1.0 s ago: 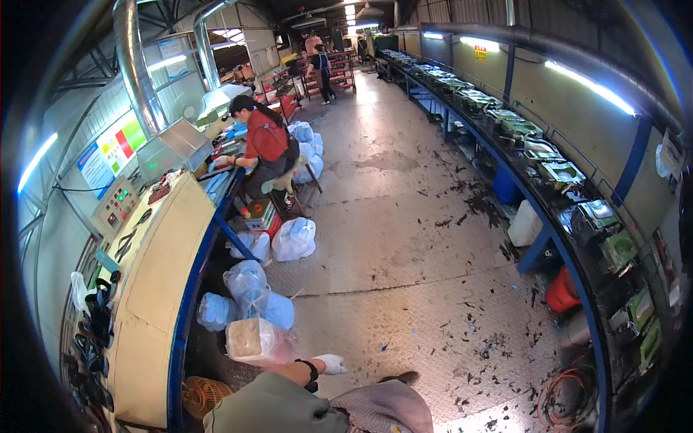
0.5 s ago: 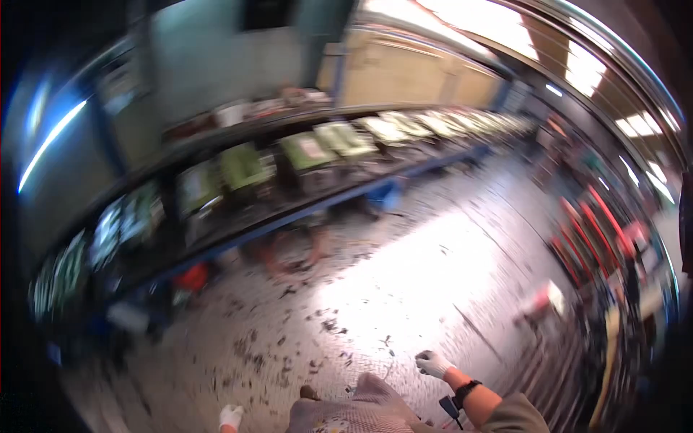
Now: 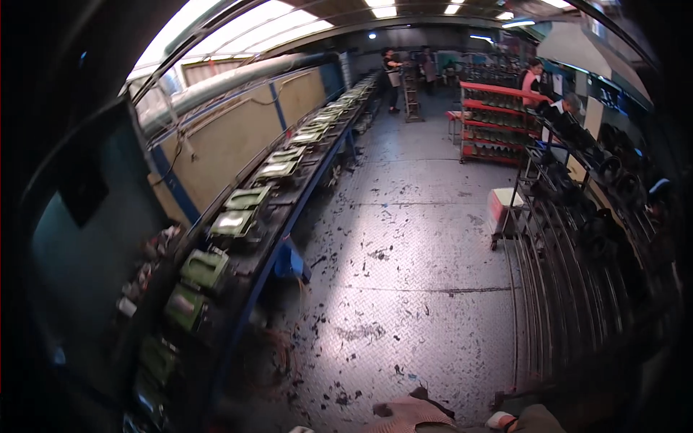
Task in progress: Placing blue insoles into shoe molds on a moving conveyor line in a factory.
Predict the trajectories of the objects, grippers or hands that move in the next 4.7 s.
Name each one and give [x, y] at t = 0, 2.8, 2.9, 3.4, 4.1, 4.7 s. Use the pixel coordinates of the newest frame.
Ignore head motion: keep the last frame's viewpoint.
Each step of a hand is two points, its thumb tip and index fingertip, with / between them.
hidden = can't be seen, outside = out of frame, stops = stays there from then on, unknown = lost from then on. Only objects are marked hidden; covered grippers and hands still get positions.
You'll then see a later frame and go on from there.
left hand: outside [404, 188]/[402, 192] [409, 188]/[408, 192] [420, 186]/[419, 188] [444, 158]/[441, 162] [437, 168]/[434, 172]
right hand: [481, 424]/[485, 422] [498, 165]/[500, 169] [501, 155]/[503, 158] [539, 125]/[542, 125] [554, 137]/[558, 136] [559, 143]/[563, 142]

